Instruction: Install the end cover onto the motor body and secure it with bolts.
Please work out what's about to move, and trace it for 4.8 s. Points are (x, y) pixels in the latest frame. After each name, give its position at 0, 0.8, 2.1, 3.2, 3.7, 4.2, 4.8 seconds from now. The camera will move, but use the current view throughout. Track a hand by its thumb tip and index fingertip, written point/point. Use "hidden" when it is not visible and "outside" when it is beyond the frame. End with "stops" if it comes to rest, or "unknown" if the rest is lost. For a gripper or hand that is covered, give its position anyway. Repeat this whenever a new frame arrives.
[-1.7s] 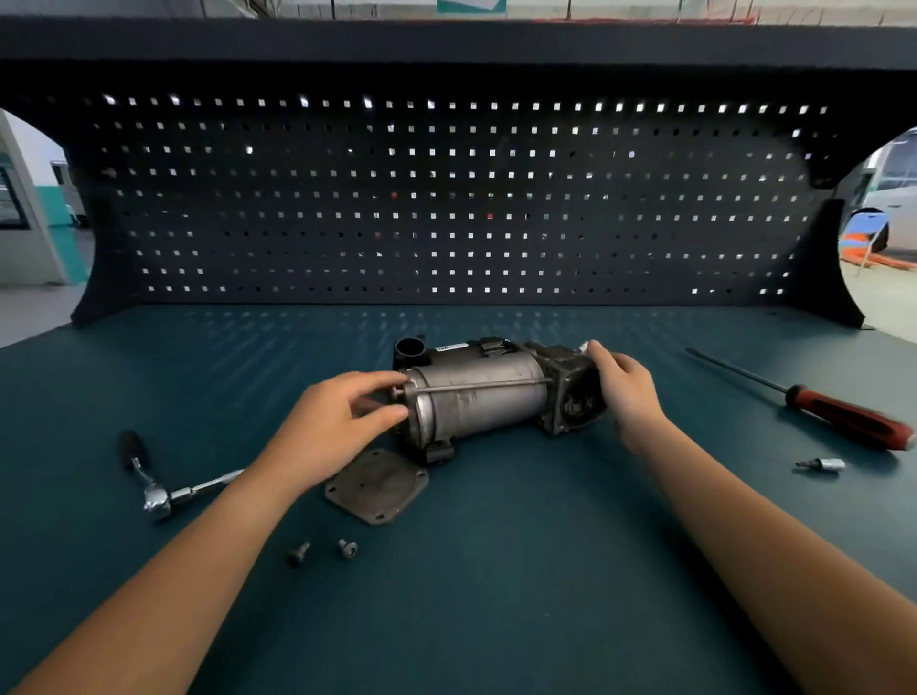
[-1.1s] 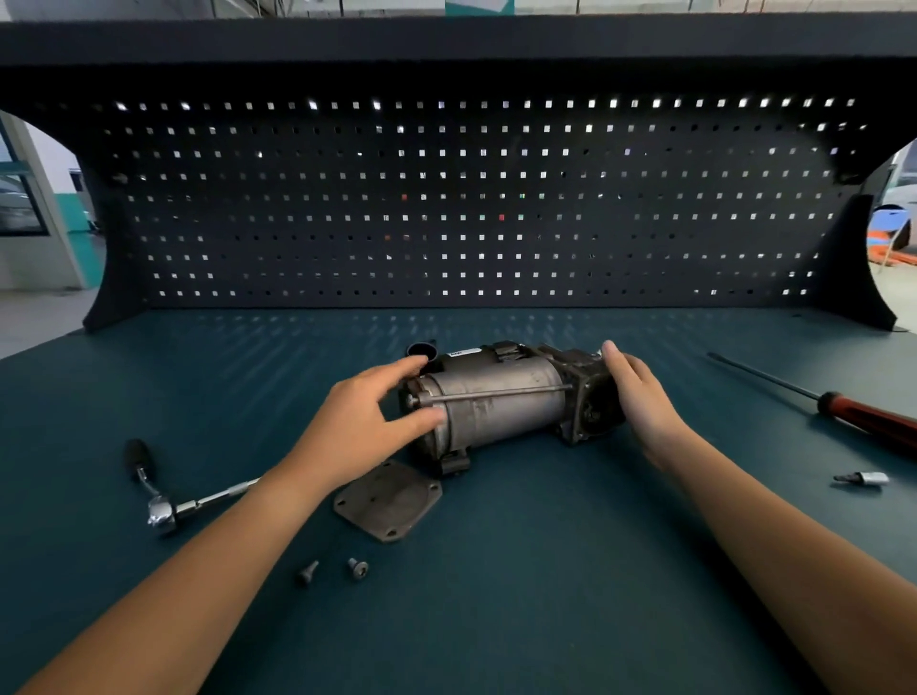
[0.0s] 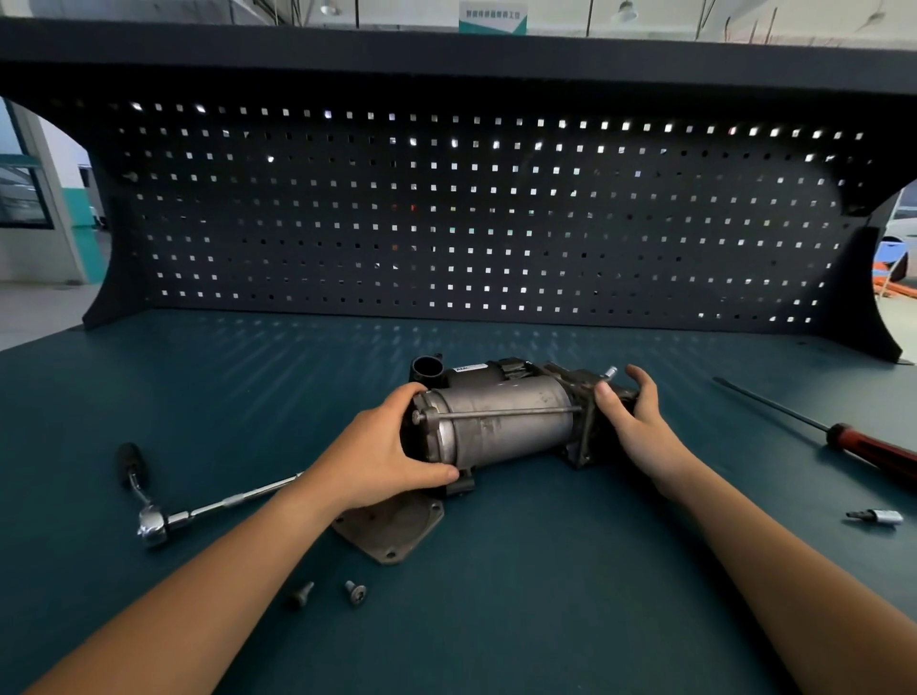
grey and black compressor motor assembly: (512, 413) (518, 436) (551, 439) (546, 439) (553, 442) (543, 450) (546, 447)
left hand: (460, 471)/(435, 382) (503, 491)/(474, 411) (613, 494)/(593, 478) (592, 492)/(579, 468) (625, 494)/(576, 462) (537, 460)/(516, 388) (590, 487)/(595, 432)
right hand: (596, 380)/(621, 358) (559, 410)/(581, 396) (579, 420)/(607, 390) (577, 422)/(575, 389) (594, 419)/(572, 397) (597, 418)/(572, 391) (589, 427)/(576, 387)

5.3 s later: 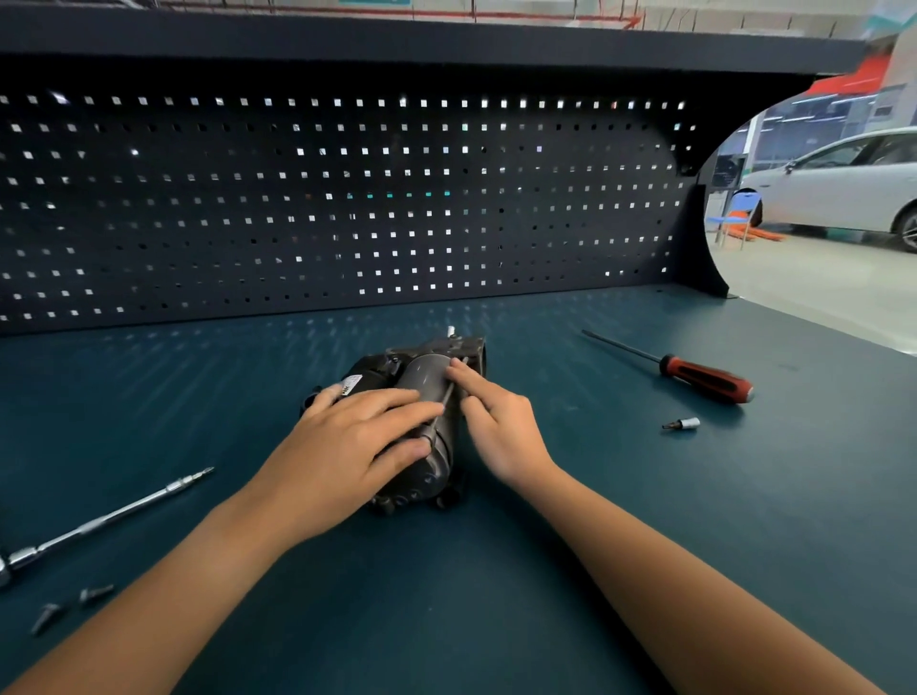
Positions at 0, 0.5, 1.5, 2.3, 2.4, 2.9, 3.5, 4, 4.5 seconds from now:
grey and black compressor motor assembly: (408, 411) (395, 407) (419, 424) (417, 424) (418, 424) (400, 431) (407, 426) (412, 416) (478, 446)
left hand: (437, 443)/(448, 391) (446, 451)/(456, 408) (399, 474)/(413, 449) (396, 474)/(409, 448) (386, 490)/(402, 431) (341, 399)/(341, 423) (344, 386)/(336, 403) (363, 385)/(312, 356) (497, 476)/(452, 377)
right hand: (466, 396)/(443, 366) (463, 377)/(436, 361) (492, 392)/(488, 362) (489, 393)/(484, 361) (488, 394)/(483, 360) (477, 392)/(473, 384) (492, 417)/(479, 399) (498, 422)/(507, 362) (525, 437)/(533, 391)

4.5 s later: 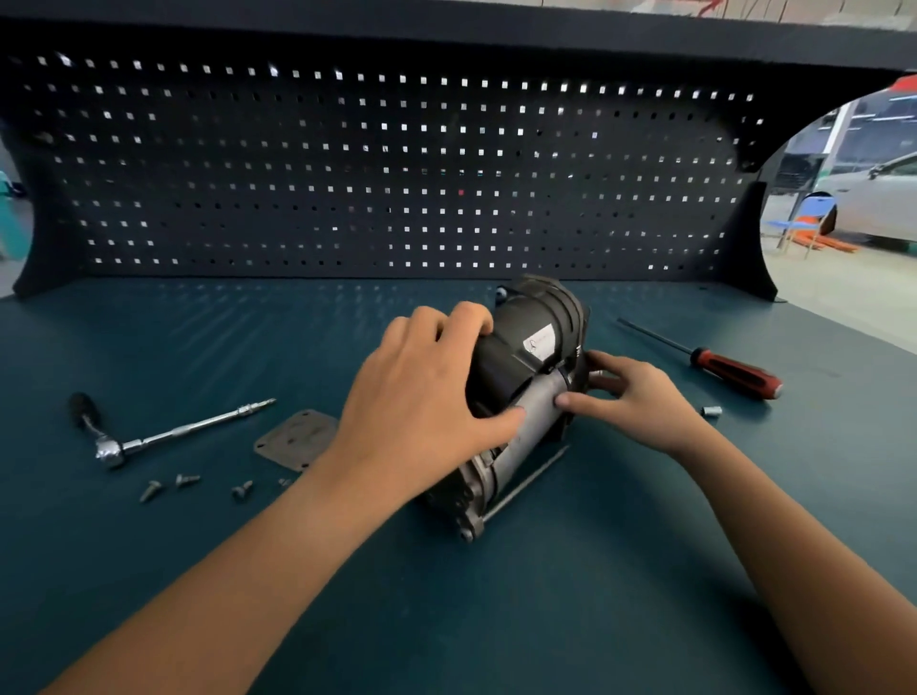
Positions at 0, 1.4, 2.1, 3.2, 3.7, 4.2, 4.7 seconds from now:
grey and black compressor motor assembly: (509, 394) (447, 375) (433, 377) stops
ratchet wrench with black handle and extension bar: (112, 450) (112, 450) (116, 445) (212, 518) (247, 501) (227, 539) (264, 560)
left hand: (524, 415)/(493, 330) (66, 389)/(23, 441) (133, 424)/(117, 445) (180, 491)/(220, 485) (215, 509)/(233, 460) (180, 515)/(229, 485) (243, 520)/(263, 500)
right hand: (551, 400)/(563, 360) (416, 461)/(466, 385) (445, 445)/(478, 364) (284, 472)/(259, 493) (280, 470)/(244, 475) (259, 493)/(227, 510) (325, 466)/(283, 507)

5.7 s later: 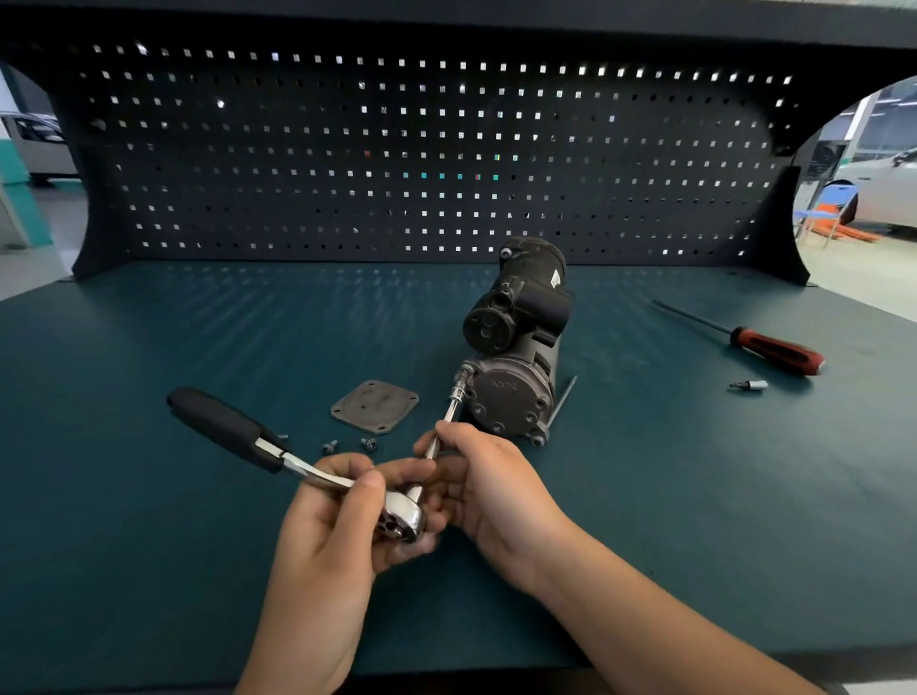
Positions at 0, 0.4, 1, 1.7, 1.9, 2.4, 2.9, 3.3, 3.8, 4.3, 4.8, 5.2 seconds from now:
ratchet wrench with black handle and extension bar: (400, 516) (374, 517) (350, 465) (402, 470) (387, 479) (396, 491) (347, 473) (401, 507) (369, 470) (379, 489) (375, 451) (385, 489)
left hand: (369, 462)/(377, 475) (375, 455)/(384, 458) (387, 406)/(407, 402) (394, 453)/(412, 418) (396, 445)/(414, 406) (427, 459)/(444, 432) (417, 448)/(419, 440) (408, 450)/(420, 374) (398, 427)/(404, 429) (415, 445)/(425, 410) (396, 419)/(403, 408) (425, 412)/(450, 396)
right hand: (426, 429)/(409, 456) (412, 426)/(405, 467) (473, 277)/(482, 285) (498, 278)/(492, 274) (491, 275)/(488, 279) (485, 270)/(482, 278) (474, 264)/(482, 283) (479, 265)/(486, 284) (477, 263)/(485, 284) (479, 263)/(486, 285) (430, 362)/(455, 413) (419, 367)/(424, 393)

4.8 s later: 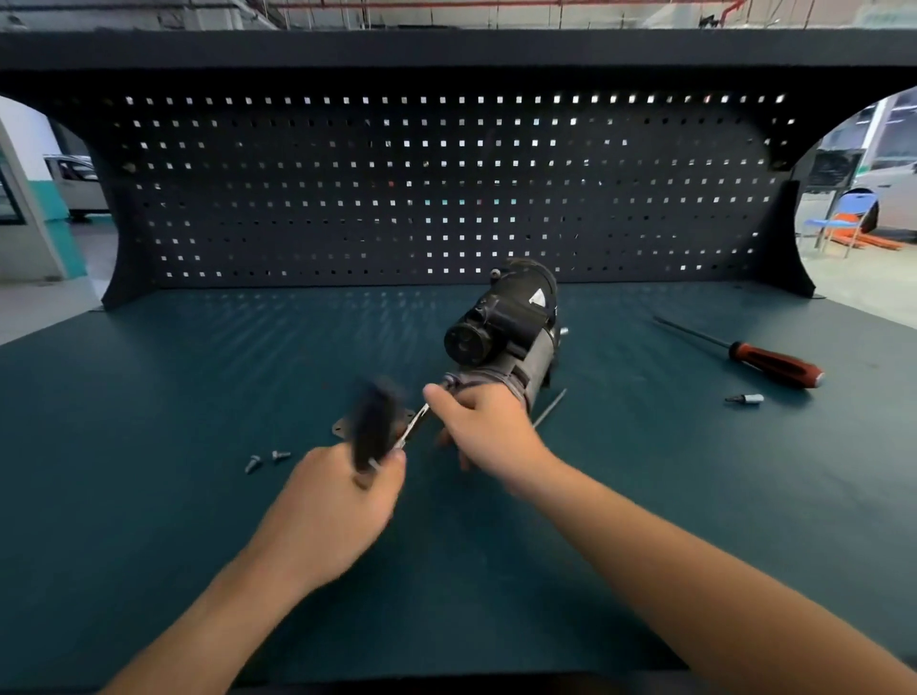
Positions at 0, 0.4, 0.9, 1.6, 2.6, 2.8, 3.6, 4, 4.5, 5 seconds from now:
ratchet wrench with black handle and extension bar: (368, 466) (376, 504) (338, 470) (398, 448) (353, 498) (348, 476) (331, 466) (348, 478) (154, 526) (211, 484)
left hand: (387, 435)/(396, 425) (410, 428)/(437, 413) (364, 413)/(412, 425) (402, 456)/(409, 407) (388, 444)/(410, 438) (388, 450)/(397, 442) (375, 431)/(419, 435) (376, 462)/(406, 458) (181, 514)/(201, 437) (390, 446)/(382, 339)
right hand: (422, 381)/(444, 429) (413, 386)/(416, 411) (423, 390)/(406, 399) (410, 393)/(406, 411) (409, 386)/(410, 400) (416, 384)/(405, 398) (417, 387)/(412, 391) (428, 381)/(413, 388) (535, 429)/(523, 424) (554, 416)/(532, 404)

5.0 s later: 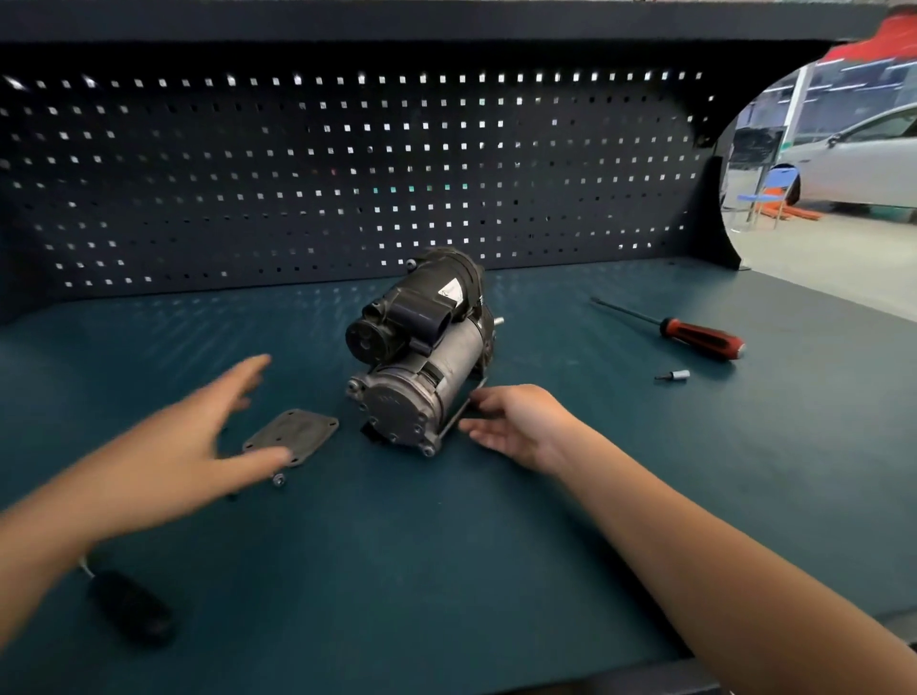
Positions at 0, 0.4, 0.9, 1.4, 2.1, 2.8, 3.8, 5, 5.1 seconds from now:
grey and black compressor motor assembly: (423, 347) (424, 344) (419, 348) (419, 345) (419, 345) (421, 346) (378, 362) stops
ratchet wrench with black handle and extension bar: (89, 566) (89, 566) (89, 566) (89, 566) (89, 566) (89, 566) (89, 566) (267, 607) (260, 631)
left hand: (288, 466)/(278, 346) (436, 421)/(350, 325) (424, 414)/(344, 325) (421, 415)/(348, 325) (421, 418)/(349, 324) (423, 424)/(336, 323) (85, 590)/(114, 529) (311, 610)/(348, 516) (289, 630)/(358, 497)
right hand: (483, 411)/(462, 400) (477, 386)/(474, 385) (451, 405)/(445, 401) (456, 402)/(459, 394) (458, 401)/(463, 388) (474, 385)/(473, 390) (455, 388)/(444, 394) (414, 378)/(396, 451) (390, 393)/(409, 494)

